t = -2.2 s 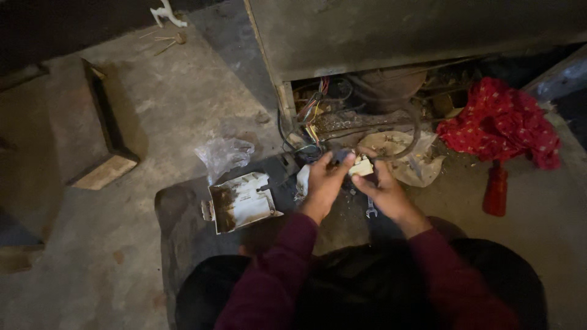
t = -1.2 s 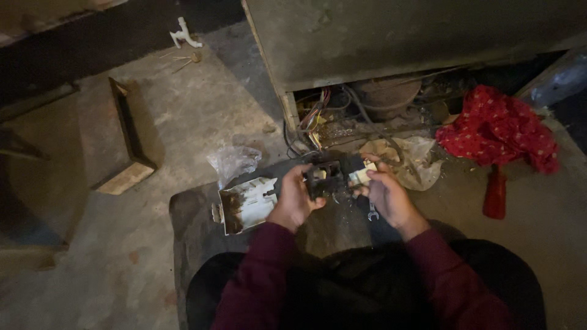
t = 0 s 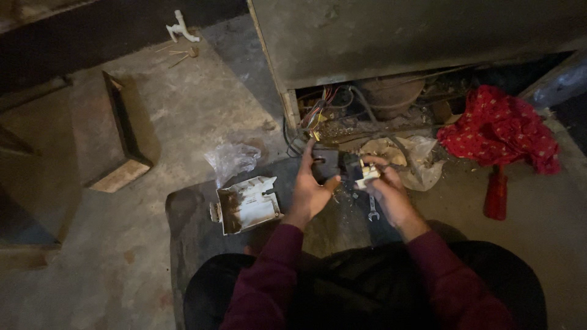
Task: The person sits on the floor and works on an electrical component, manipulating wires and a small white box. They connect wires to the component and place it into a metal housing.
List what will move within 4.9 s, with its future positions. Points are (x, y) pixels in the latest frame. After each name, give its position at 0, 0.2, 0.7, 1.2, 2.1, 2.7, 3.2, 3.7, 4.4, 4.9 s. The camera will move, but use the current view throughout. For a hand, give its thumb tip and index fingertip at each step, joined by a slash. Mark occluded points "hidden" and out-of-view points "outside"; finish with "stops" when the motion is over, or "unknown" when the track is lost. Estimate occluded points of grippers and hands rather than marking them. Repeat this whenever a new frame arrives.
black plastic relay cover: (326, 164) (329, 166) (330, 172) (327, 181) (325, 167) (325, 161) (335, 167) (338, 170) (341, 174) (343, 173)
white wired relay with black capacitor: (365, 174) (370, 172) (377, 166) (366, 173) (365, 176) (370, 173) stops
left hand: (339, 180)/(311, 139) (340, 174)/(333, 140) (347, 179)/(326, 151) (318, 160)/(327, 165) (312, 156)/(323, 159) (312, 160)/(317, 160) (325, 160)/(328, 159) (330, 161)/(333, 159) (333, 162)/(337, 168) (340, 164)/(336, 159)
right hand: (369, 181)/(364, 160) (374, 175)/(370, 157) (386, 168)/(379, 159) (358, 182)/(364, 158) (353, 186)/(357, 163) (369, 171)/(367, 159) (369, 167)/(370, 158) (378, 159)/(368, 161) (368, 167)/(367, 156) (378, 163)/(370, 163)

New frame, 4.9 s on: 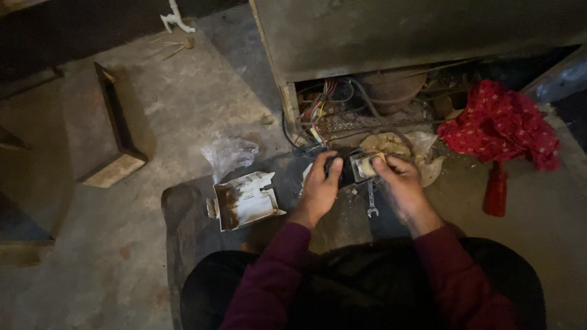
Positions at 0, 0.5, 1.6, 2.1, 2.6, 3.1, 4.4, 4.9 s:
white wired relay with black capacitor: (368, 166) (366, 167) (372, 166) (391, 170) (378, 167) (371, 164) (368, 167) (367, 168)
left hand: (339, 161)/(334, 156) (339, 160)/(331, 153) (334, 158)/(322, 153) (339, 159)/(329, 151) (336, 158)/(328, 155) (337, 161)/(329, 155) (357, 179)/(332, 172) (357, 176)/(349, 170)
right hand: (377, 159)/(369, 159) (376, 160)/(373, 161) (388, 153)/(378, 160) (402, 158)/(389, 162) (397, 148)/(383, 146) (389, 153)/(376, 150) (380, 155)/(371, 154) (382, 160)/(367, 155)

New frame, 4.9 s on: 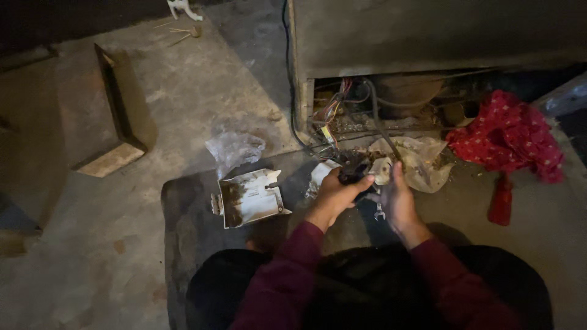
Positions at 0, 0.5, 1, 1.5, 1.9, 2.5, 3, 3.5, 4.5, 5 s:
black plastic relay cover: (356, 175) (359, 170) (364, 173) (362, 170) (346, 169) (347, 169) (353, 168) (341, 158) stops
white wired relay with black capacitor: (381, 171) (382, 167) (394, 166) (392, 167) (374, 168) (373, 175) (384, 168) (387, 165) stops
left hand: (373, 178)/(362, 172) (372, 174)/(362, 159) (372, 180)/(353, 158) (378, 185)/(347, 154) (345, 184)/(337, 154) (336, 180)/(335, 157) (348, 162)/(339, 150) (354, 167)/(343, 137) (347, 160)/(344, 134) (345, 156)/(348, 141)
right hand: (398, 163)/(380, 157) (397, 161)/(385, 155) (410, 157)/(402, 157) (417, 158)/(403, 155) (390, 170)/(399, 168) (373, 192)/(373, 167) (378, 179)/(391, 156) (384, 174)/(397, 156) (410, 162)/(394, 158) (394, 169)/(395, 156)

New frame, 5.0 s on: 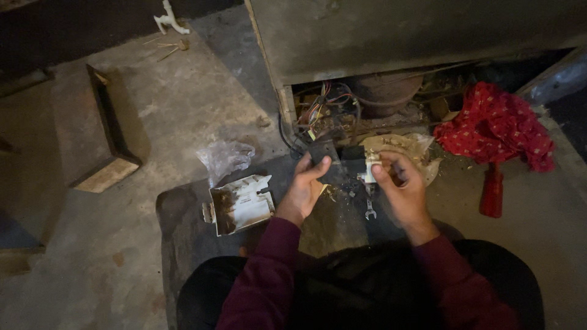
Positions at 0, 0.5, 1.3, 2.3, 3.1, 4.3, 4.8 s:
black plastic relay cover: (325, 159) (329, 164) (338, 167) (340, 172) (337, 178) (340, 184) (346, 184)
white wired relay with black capacitor: (371, 168) (374, 170) (373, 171) (369, 178) (359, 187) (363, 183) (369, 182)
left hand: (326, 158)/(330, 144) (324, 156)/(331, 150) (329, 150)/(334, 154) (330, 154)/(328, 163) (328, 158)/(330, 163) (333, 159)/(339, 170) (336, 158)/(337, 169)
right hand: (375, 168)/(377, 156) (381, 166)/(384, 156) (379, 161)/(379, 159) (372, 165)/(374, 172) (357, 173)/(355, 178) (369, 170)/(366, 179) (374, 169)/(371, 180)

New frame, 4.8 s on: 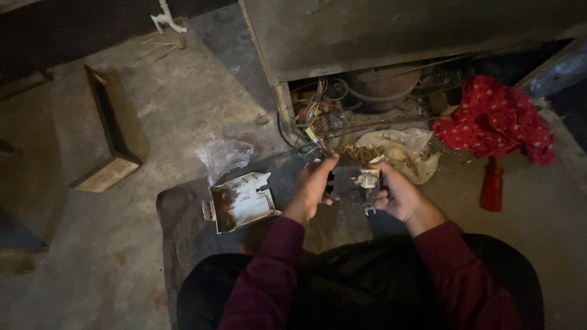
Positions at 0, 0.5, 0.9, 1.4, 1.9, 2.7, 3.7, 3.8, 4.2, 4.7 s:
black plastic relay cover: (344, 182) (343, 179) (342, 178) (337, 178) (317, 152) (317, 164) (327, 177) (326, 179) (329, 170) (334, 172)
white wired relay with black capacitor: (368, 179) (367, 178) (363, 177) (359, 180) (365, 160) (351, 176) (354, 171) (348, 176) (345, 169) (344, 175)
left hand: (333, 155)/(335, 166) (333, 153)/(330, 158) (331, 153)/(326, 159) (325, 155)/(326, 154) (297, 153)/(309, 137) (304, 160)/(320, 141) (311, 148)/(334, 170) (312, 149)/(336, 171) (319, 148)/(327, 158) (318, 149)/(329, 167)
right hand: (373, 165)/(369, 177) (373, 166)/(367, 179) (367, 166)/(363, 177) (363, 166)/(361, 177) (372, 163)/(373, 143) (352, 180)/(358, 163) (361, 187)/(352, 169) (353, 193)/(344, 175) (353, 183)/(354, 166) (347, 188)/(354, 154)

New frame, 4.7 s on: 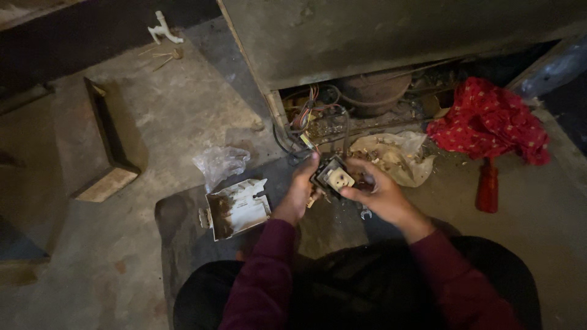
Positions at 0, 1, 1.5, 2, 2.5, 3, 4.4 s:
black plastic relay cover: (329, 176) (314, 174) (320, 172) (320, 175) (321, 175) (325, 175) (328, 173)
white wired relay with black capacitor: (338, 179) (328, 184) (329, 179) (328, 181) (329, 182) (333, 183) (335, 179)
left hand: (312, 153)/(325, 171) (294, 156)/(315, 156) (301, 155)/(323, 161) (300, 154)/(320, 154) (297, 154)/(323, 156) stops
right hand: (341, 191)/(348, 157) (325, 194)/(327, 174) (322, 191)/(329, 186) (328, 190)/(338, 167) (325, 192)/(335, 171) (326, 188)/(342, 170) (330, 182)/(347, 169)

